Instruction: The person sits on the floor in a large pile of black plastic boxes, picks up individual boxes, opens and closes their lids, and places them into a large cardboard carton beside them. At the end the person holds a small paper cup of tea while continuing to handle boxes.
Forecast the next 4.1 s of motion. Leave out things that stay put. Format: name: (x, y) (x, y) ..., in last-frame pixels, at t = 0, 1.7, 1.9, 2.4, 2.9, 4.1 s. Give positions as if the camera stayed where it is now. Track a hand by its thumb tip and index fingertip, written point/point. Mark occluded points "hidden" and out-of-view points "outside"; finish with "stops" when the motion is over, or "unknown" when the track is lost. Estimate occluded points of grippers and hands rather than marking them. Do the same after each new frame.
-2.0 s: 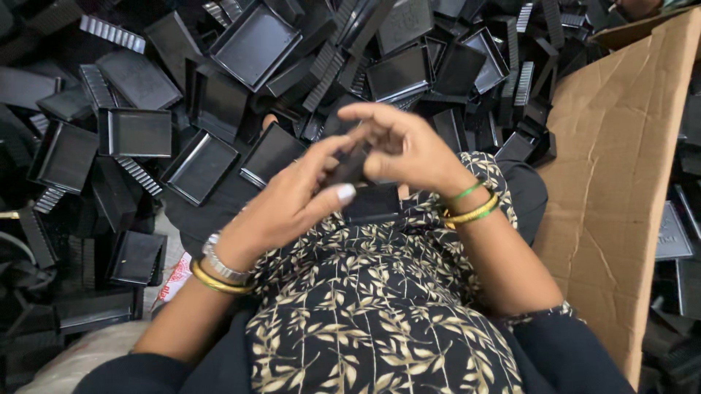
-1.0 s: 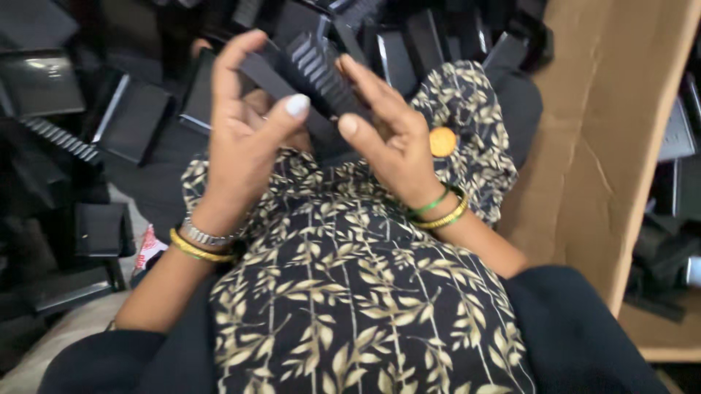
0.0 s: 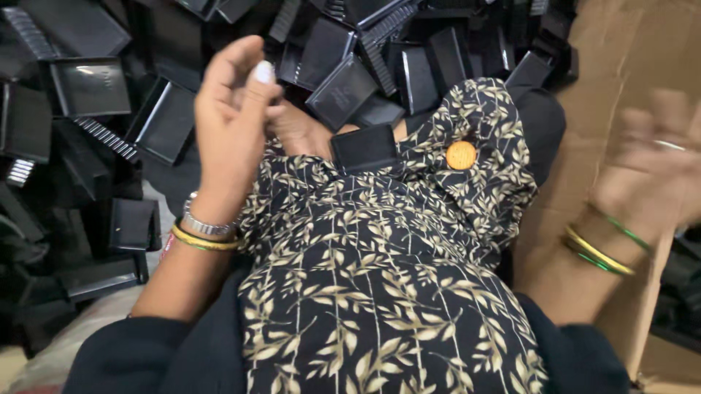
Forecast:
black plastic box base: hidden (302, 96) (298, 97) (300, 101) (318, 110) (393, 119)
black ribbed box lid: hidden (386, 21) (386, 21) (383, 50) (360, 127) (396, 108)
left hand: (267, 72)/(262, 42) (312, 118)/(263, 50) (299, 111)/(274, 50) (314, 112)/(283, 56) (333, 130)/(319, 59) (364, 133)/(353, 91)
right hand: (652, 114)/(652, 103) (528, 333)/(590, 337) (366, 74)/(369, 53) (386, 80)/(403, 59) (374, 125)/(369, 84) (429, 124)/(419, 126)

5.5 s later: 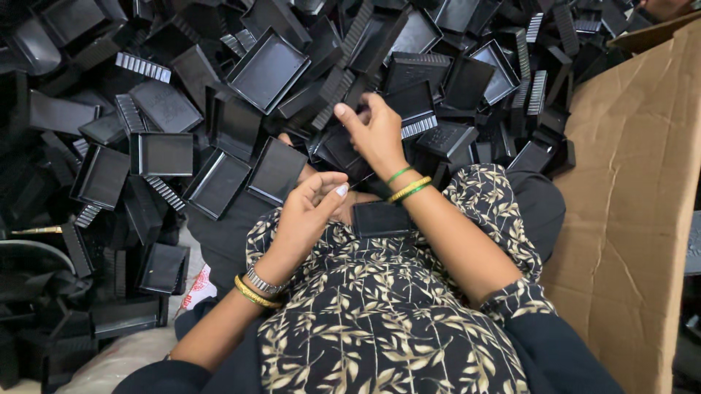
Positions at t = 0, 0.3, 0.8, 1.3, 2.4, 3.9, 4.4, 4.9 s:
black plastic box base: hidden (361, 104) (339, 178) (351, 187) (362, 200) hidden hidden hidden
black ribbed box lid: (353, 98) (370, 91) (370, 165) (370, 182) (368, 195) hidden hidden hidden
black plastic box base: hidden hidden hidden hidden hidden (291, 123) (300, 122) (345, 183)
black ribbed box lid: hidden hidden hidden hidden hidden (362, 189) (349, 260) (366, 180)
left hand: (341, 191)/(345, 179) (338, 190)/(342, 178) (330, 177)/(341, 149) (359, 209)/(352, 149) (335, 183)/(346, 169) (312, 121)/(290, 118) (304, 134)/(281, 118) (351, 189)/(344, 142)
right hand: (337, 106)/(359, 95) (371, 96)/(369, 94) (386, 189)/(380, 165) (366, 215)/(373, 158) (389, 204)/(381, 189) (374, 194)/(378, 178) (362, 272)/(356, 248) (376, 196)/(369, 166)

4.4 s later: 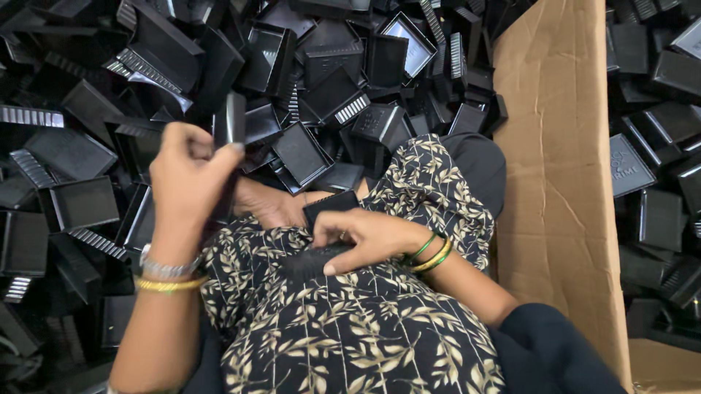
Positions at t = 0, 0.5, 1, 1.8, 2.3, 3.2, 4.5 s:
black plastic box base: (230, 137) (293, 187) (311, 200) hidden hidden hidden hidden
black ribbed box lid: (315, 263) (312, 180) (315, 194) hidden hidden hidden hidden
black plastic box base: hidden hidden hidden hidden (230, 53) (330, 229) (347, 194)
black ribbed box lid: hidden hidden hidden hidden (359, 151) (337, 176) (352, 187)
left hand: (237, 148)/(210, 137) (299, 192)/(282, 146) (288, 180)/(298, 161) (265, 151)/(263, 138) (262, 96)/(238, 49) (339, 195)/(349, 179) (326, 173)/(335, 157)
right hand: (330, 271)/(320, 249) (325, 194)/(313, 164) (334, 211)/(320, 184) (309, 155)/(301, 127) (358, 164)/(364, 152) (365, 157)/(346, 143) (370, 193)/(355, 179)

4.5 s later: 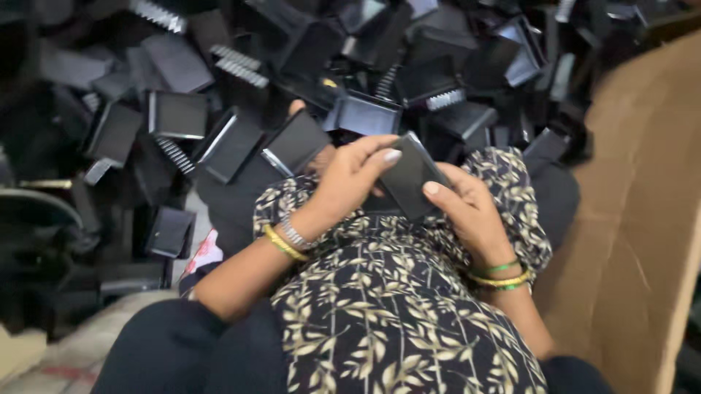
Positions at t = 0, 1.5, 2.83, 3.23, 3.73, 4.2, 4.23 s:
black plastic box base: (309, 88) (309, 88) (312, 89) (344, 108) (362, 185) (375, 154) (374, 153)
black ribbed box lid: (466, 120) (466, 120) (466, 120) (466, 120) (445, 116) (408, 165) (406, 164)
left hand: (393, 153)/(404, 142) (358, 145)/(367, 140) (329, 114)/(321, 90) (326, 83)/(326, 86) (380, 162)/(380, 152) (366, 139)/(373, 111) (365, 138)/(372, 110)
right hand: (429, 186)/(417, 169) (415, 148)/(408, 129) unknown

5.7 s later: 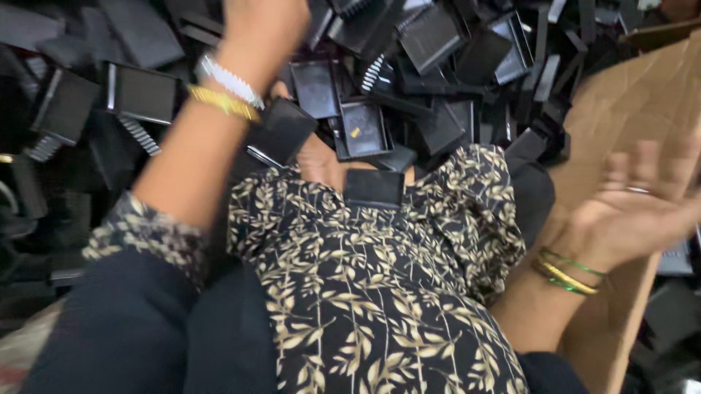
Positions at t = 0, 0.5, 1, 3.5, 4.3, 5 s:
black plastic box base: hidden (247, 2) (353, 135) hidden hidden hidden
black ribbed box lid: hidden (409, 113) (419, 134) hidden hidden hidden
black plastic box base: hidden hidden hidden outside (365, 135) (393, 160)
black ribbed box lid: hidden hidden hidden (425, 88) (387, 147) (400, 156)
left hand: (313, 1)/(310, 2) outside (328, 105)/(350, 87) outside (373, 142)/(363, 112) (388, 133)/(396, 119)
right hand: (696, 178)/(678, 147) (407, 131)/(413, 105) (439, 138)/(435, 117) (397, 121)/(407, 93) (400, 178)/(405, 133) (423, 175)/(419, 155)

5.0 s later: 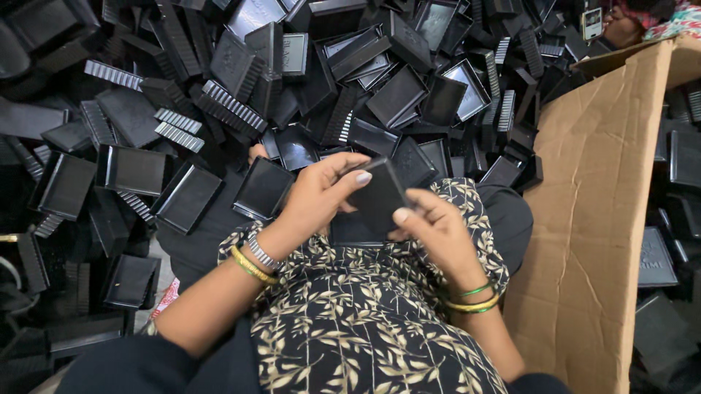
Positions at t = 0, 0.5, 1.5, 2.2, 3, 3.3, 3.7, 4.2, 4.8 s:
black plastic box base: (357, 55) (364, 52) (324, 186) (332, 162) (363, 205) (467, 153) hidden hidden hidden
black ribbed box lid: (407, 39) (407, 39) (407, 40) (373, 128) (369, 200) (468, 148) hidden hidden hidden
black plastic box base: hidden hidden (356, 56) (356, 56) (356, 56) (356, 56) (356, 56) (373, 62) (371, 58)
left hand: (365, 176)/(373, 162) (361, 73)/(355, 50) (324, 179)/(338, 176) (329, 167)/(311, 121) (342, 182)/(352, 171) (347, 181)/(349, 159) (332, 171)/(338, 158) (323, 179)/(333, 171) (323, 183)/(332, 175)
right hand: (404, 211)/(400, 192) (621, 191)/(630, 182) (396, 60)/(412, 3) (382, 152)/(384, 113) (376, 214)/(368, 192) (489, 167)/(485, 171) (555, 117)/(563, 113) (385, 72)/(391, 68) (374, 77)/(379, 73)

